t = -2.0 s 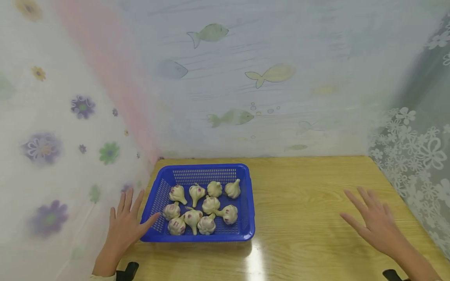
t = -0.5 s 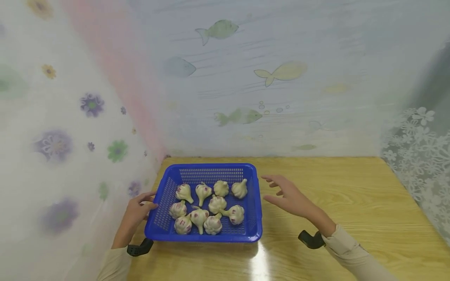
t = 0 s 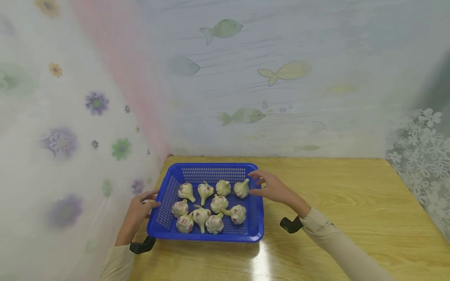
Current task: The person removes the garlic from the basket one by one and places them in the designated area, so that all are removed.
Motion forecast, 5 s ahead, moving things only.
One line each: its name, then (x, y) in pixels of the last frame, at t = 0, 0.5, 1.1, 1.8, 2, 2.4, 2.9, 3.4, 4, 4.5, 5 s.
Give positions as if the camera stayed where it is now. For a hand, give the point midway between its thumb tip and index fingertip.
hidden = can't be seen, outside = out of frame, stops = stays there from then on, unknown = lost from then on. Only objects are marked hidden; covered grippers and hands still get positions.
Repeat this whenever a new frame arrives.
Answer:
white garlic bulb: (241, 189) (241, 189) (242, 192) (239, 196) (239, 196) (240, 191) (242, 181) (251, 171) (262, 169) (270, 171) (274, 173)
right hand: (247, 184) (234, 184) (233, 187) (236, 202) (237, 203) (233, 193) (233, 181) (244, 168) (259, 166) (267, 166) (272, 167)

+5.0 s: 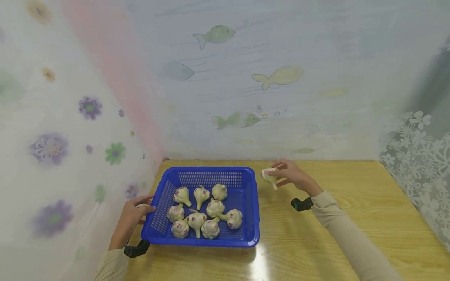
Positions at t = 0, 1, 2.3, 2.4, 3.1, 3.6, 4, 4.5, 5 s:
white garlic bulb: (269, 176) (269, 183) (269, 186) stops
right hand: (268, 170) (271, 179) (270, 180) (271, 180) (268, 170) (254, 169) (244, 168) (230, 171) (218, 178)

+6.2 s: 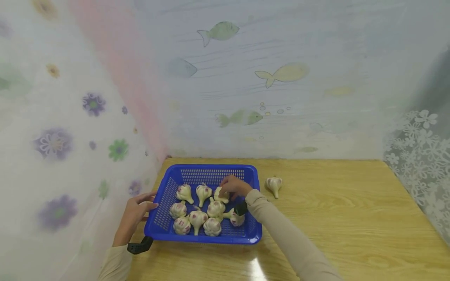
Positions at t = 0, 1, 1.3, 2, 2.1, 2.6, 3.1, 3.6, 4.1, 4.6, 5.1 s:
white garlic bulb: (221, 194) (225, 191) (226, 187) (241, 182) (243, 181) (257, 179) (271, 176) (284, 178) (288, 179) (292, 180) (295, 182)
right hand: (217, 192) (219, 188) (222, 183) (237, 178) (239, 177) (255, 175) (268, 174) (280, 177) (285, 178) (289, 177) (292, 180)

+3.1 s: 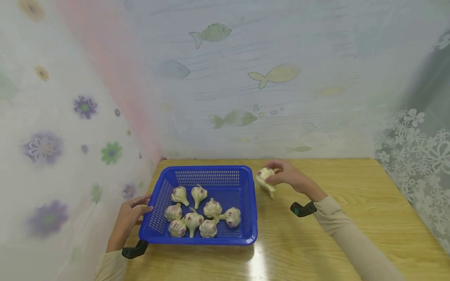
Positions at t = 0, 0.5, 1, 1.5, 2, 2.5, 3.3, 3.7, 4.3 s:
white garlic bulb: (265, 176) (278, 178) (282, 179) (286, 180) (289, 182) (287, 184) stops
right hand: (262, 175) (275, 177) (280, 178) (283, 177) (286, 180) (284, 182) (283, 178) (277, 176) (261, 179)

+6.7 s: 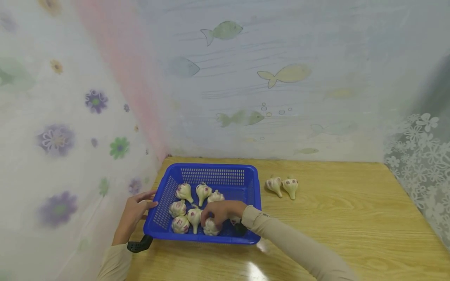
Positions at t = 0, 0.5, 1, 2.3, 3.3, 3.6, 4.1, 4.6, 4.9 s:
white garlic bulb: (212, 226) (211, 226) (209, 221) (230, 188) (262, 178) (269, 177) (280, 175) (290, 175) (296, 174)
right hand: (209, 224) (208, 227) (205, 221) (226, 187) (260, 176) (267, 173) (278, 171) (288, 170) (294, 169)

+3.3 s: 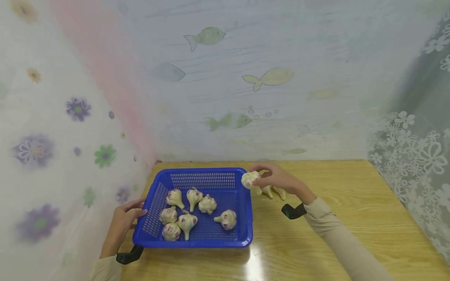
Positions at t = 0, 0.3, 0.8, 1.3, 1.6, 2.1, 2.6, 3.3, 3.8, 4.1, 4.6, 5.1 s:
white garlic bulb: (251, 180) (259, 179) (269, 177) (279, 175) (285, 175) (292, 179) (294, 182) (297, 186) stops
right hand: (249, 178) (257, 175) (267, 172) (277, 171) (283, 170) (291, 173) (294, 176) (296, 179) (296, 180) (298, 179) (297, 172) (277, 170)

